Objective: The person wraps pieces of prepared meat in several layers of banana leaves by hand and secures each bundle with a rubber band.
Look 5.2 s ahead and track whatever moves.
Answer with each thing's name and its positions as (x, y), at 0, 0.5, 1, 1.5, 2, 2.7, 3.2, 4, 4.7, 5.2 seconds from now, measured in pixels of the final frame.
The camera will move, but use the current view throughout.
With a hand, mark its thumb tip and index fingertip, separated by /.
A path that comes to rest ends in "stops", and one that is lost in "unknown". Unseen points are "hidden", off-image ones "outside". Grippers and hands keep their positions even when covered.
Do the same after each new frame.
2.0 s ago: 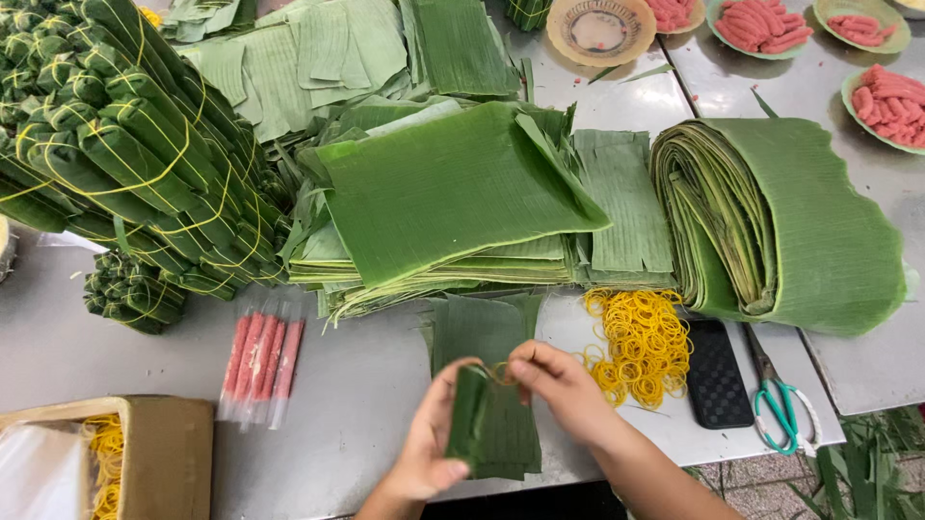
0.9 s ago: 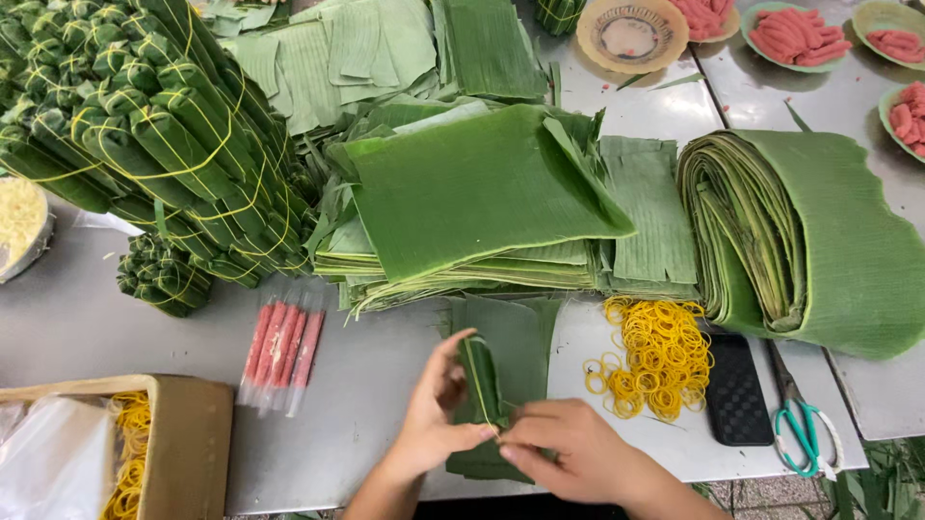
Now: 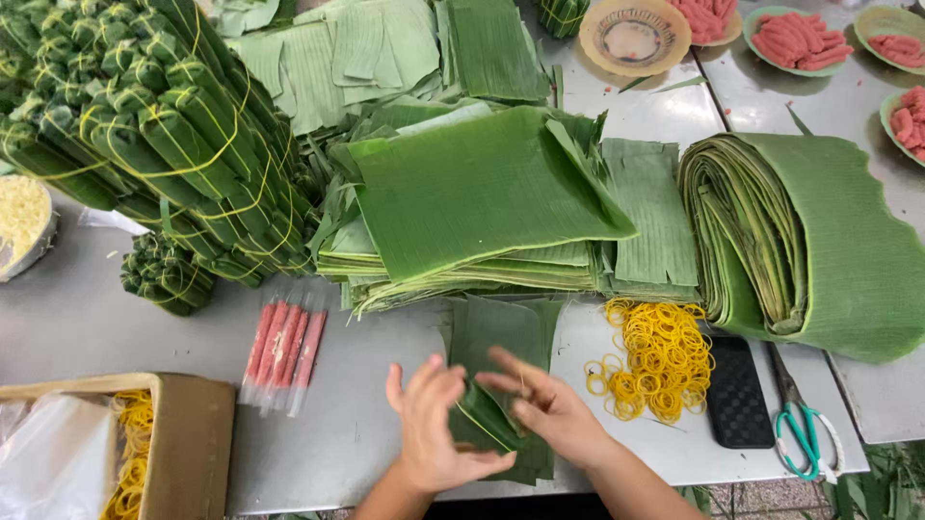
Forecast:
banana leaf bundle: (487, 419) (499, 424) (403, 376) (368, 359) (336, 343) stops
large banana leaf sheet: (483, 194) (483, 194) (483, 194) (482, 187) (473, 271) (488, 192) stops
torn banana leaf strips: hidden hidden hidden hidden hidden (215, 372) (535, 369) (511, 443) (505, 369) (501, 369)
yellow rubber band: (484, 425) (504, 424) hidden hidden hidden hidden hidden hidden hidden hidden
left hand: (515, 443)/(456, 381) (517, 482)/(505, 367) (409, 422)/(389, 335) (347, 328)/(377, 320) (410, 312)/(431, 299) (307, 382)/(336, 349) (504, 434)/(517, 418) (518, 447)/(511, 441) (482, 478)/(482, 456) (273, 323)/(255, 324)
right hand: (510, 407)/(495, 353) (516, 421)/(493, 383) (471, 312)/(475, 295) (477, 269)/(477, 257) (566, 308)/(536, 283) (492, 327)/(489, 253) (519, 383)/(498, 384) (510, 394)/(528, 391) (504, 431)/(479, 410) (498, 438)/(483, 413)

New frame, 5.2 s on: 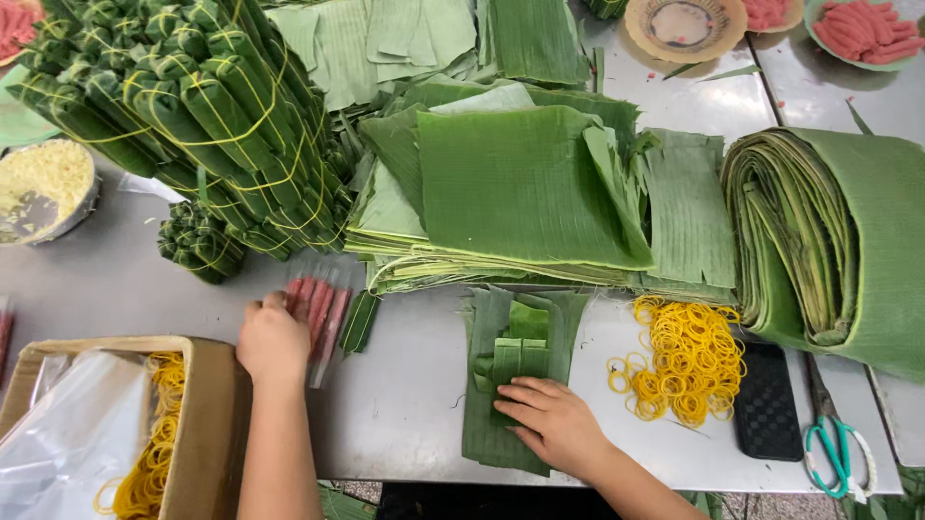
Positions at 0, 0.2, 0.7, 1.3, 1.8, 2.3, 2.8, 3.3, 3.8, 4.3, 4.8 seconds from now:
torn banana leaf strips: (522, 361) (522, 361) (522, 361) (522, 361) (525, 362) (527, 347) (526, 343) (525, 372) (531, 359) (530, 353) hidden
plastic-wrapped pink meat stick: (291, 296) (294, 298) (476, 385) (515, 402) (523, 396) hidden hidden hidden hidden hidden hidden
banana leaf bundle: hidden hidden hidden hidden hidden hidden (520, 400) (522, 358) (520, 340) (524, 353) (517, 332)
left hand: (300, 300)/(283, 299) (303, 304)/(283, 302) (470, 388)/(472, 377) (489, 395)/(475, 409) (506, 428)/(510, 400) (514, 390)/(514, 371) (495, 462)/(510, 431) (502, 468)/(521, 438) (528, 376)/(519, 364) (521, 376)/(516, 362) (515, 346)/(510, 329)
right hand: (514, 430)/(501, 405) (514, 430)/(502, 406) (519, 425)/(507, 396) (543, 411)/(553, 424) (537, 434)/(534, 405) (534, 393)/(535, 370) (542, 392)/(535, 364) (548, 467)/(533, 390) (544, 400)/(552, 371) (538, 386)/(539, 364) (533, 357)/(530, 332)

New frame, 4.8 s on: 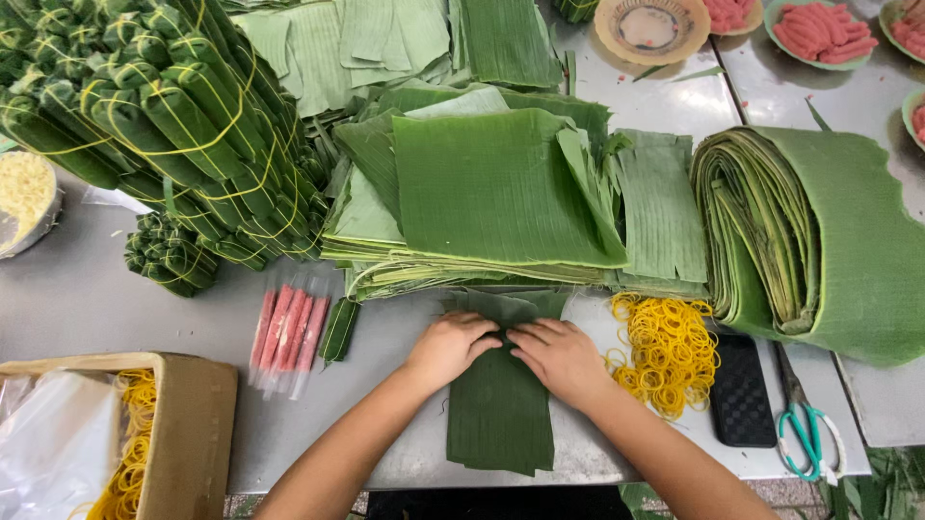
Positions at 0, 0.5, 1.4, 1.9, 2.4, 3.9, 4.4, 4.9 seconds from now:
banana leaf bundle: (500, 332) (490, 347) (521, 402) (532, 426) (537, 432) (520, 392) (481, 371) (441, 354)
yellow rubber band: hidden hidden hidden hidden hidden (545, 378) (487, 377) (492, 392)
left hand: (498, 346)/(493, 329) (494, 351)/(487, 314) (513, 456)/(507, 353) (521, 422)/(543, 378) (517, 418)/(553, 414) (516, 444)/(518, 356) (494, 411)/(464, 324) (469, 398)/(447, 326)
right hand: (517, 356)/(513, 332) (517, 355)/(512, 319) (534, 449)/(521, 376) (519, 440)/(512, 408) (521, 437)/(518, 407) (550, 393)/(553, 388) (506, 436)/(513, 437) (548, 473)/(543, 460)

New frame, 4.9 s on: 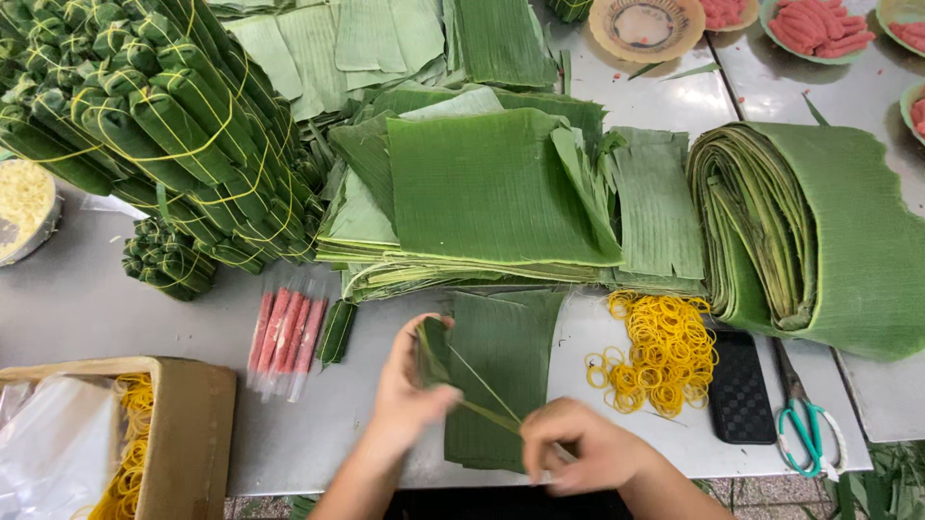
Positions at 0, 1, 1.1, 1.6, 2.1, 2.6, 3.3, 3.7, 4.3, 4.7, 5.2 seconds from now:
large banana leaf sheet: (491, 185) (491, 185) (491, 185) (489, 209) (476, 279) (489, 227) (476, 189) stops
banana leaf bundle: (434, 355) (469, 447) (440, 428) (362, 332) stops
torn banana leaf strips: hidden hidden hidden hidden hidden (321, 272) (503, 352) (490, 440) (543, 336) (514, 359) (514, 359)
plastic-wrapped pink meat stick: hidden (259, 335) (259, 335) (259, 335) (259, 335) (259, 335) (259, 335) (259, 335) (259, 335) (259, 335) (280, 308)
yellow rubber band: (486, 393) (475, 449) hidden hidden hidden hidden hidden hidden hidden hidden hidden
left hand: (463, 399)/(440, 328) (462, 502)/(475, 392) (442, 475)/(435, 371) (318, 338)/(330, 319) (404, 302)/(442, 300) (302, 324)/(311, 322) (465, 391)/(473, 380) (504, 404)/(509, 402) (495, 474)/(501, 410) (301, 309)/(291, 291) (289, 319)/(272, 324)
right hand: (543, 473)/(537, 460) (490, 413)/(486, 416) (463, 379)/(471, 383) (503, 289)/(494, 272) (521, 377)/(494, 357) (572, 279)/(550, 253) (492, 383)/(480, 339) (511, 468)/(498, 407) (571, 378)/(562, 352) (506, 420)/(488, 400) (507, 419)/(485, 400)

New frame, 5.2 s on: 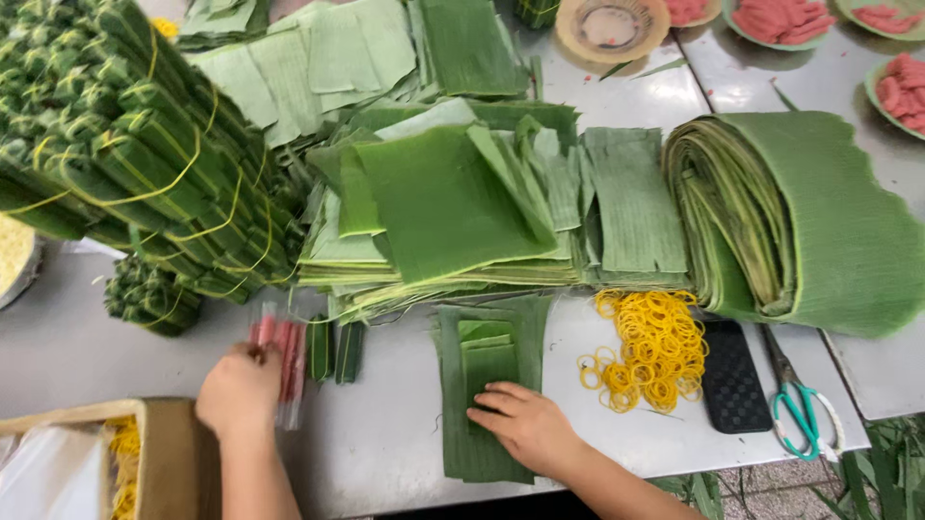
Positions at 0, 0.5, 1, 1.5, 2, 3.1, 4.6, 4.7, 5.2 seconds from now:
torn banana leaf strips: (488, 368) (488, 368) (488, 368) (491, 356) (488, 357) (485, 343) hidden hidden hidden
plastic-wrapped pink meat stick: (260, 335) (481, 392) (489, 371) (491, 369) hidden hidden hidden hidden hidden
banana leaf bundle: hidden hidden hidden hidden hidden (499, 399) (492, 366) (493, 362) (484, 340)
left hand: (272, 345)/(255, 352) (463, 400)/(468, 392) (456, 367)/(460, 380) (482, 433)/(481, 383) (485, 404)/(480, 385) (486, 484)/(495, 448) (484, 385)/(481, 367) (484, 385)/(479, 365) (479, 353)/(472, 325)
right hand: (496, 429)/(472, 411) (508, 394)/(496, 386) (513, 364)/(527, 380) (510, 432)/(506, 381) (506, 406)/(499, 381) (505, 366)/(497, 341) (503, 393)/(498, 368) (503, 383)/(499, 355) (495, 355)/(493, 323)

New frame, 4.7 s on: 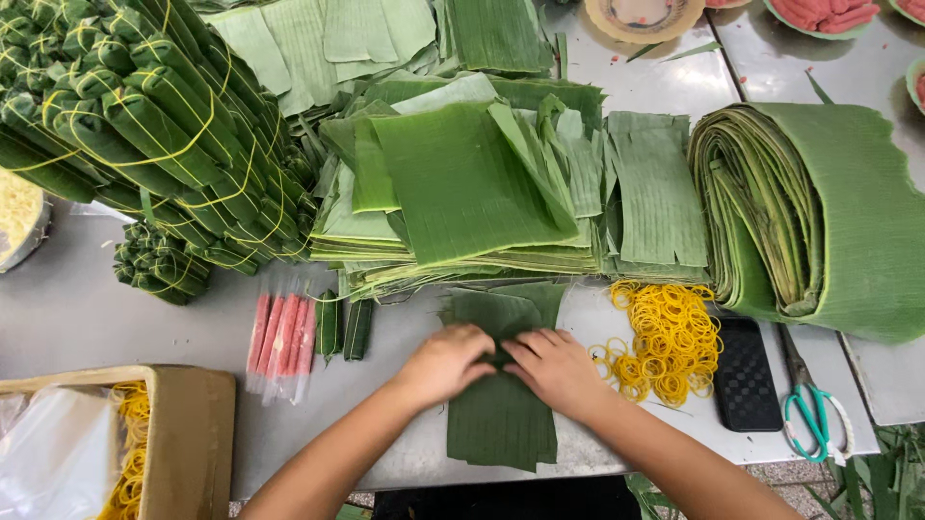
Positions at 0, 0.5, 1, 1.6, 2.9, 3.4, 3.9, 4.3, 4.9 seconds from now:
banana leaf bundle: (500, 348) (492, 325) (485, 370) (504, 401) (517, 419) (523, 415) (536, 396) (524, 398) (497, 369)
yellow rubber band: hidden hidden hidden hidden hidden hidden hidden (610, 355) (497, 371)
left hand: (490, 371)/(486, 350) (486, 338)/(481, 310) (506, 388)/(500, 360) (519, 417)/(513, 360) (505, 424)/(531, 366) (510, 405)/(535, 378) (523, 438)/(539, 358) (536, 443)/(525, 349) (485, 409)/(508, 335)
right hand: (510, 369)/(507, 342) (502, 341)/(502, 309) (516, 362)/(509, 326) (553, 350)/(559, 346) (511, 436)/(501, 400) (509, 420)/(510, 394) (552, 369)/(544, 362) (612, 343)/(606, 324) (525, 378)/(526, 375)

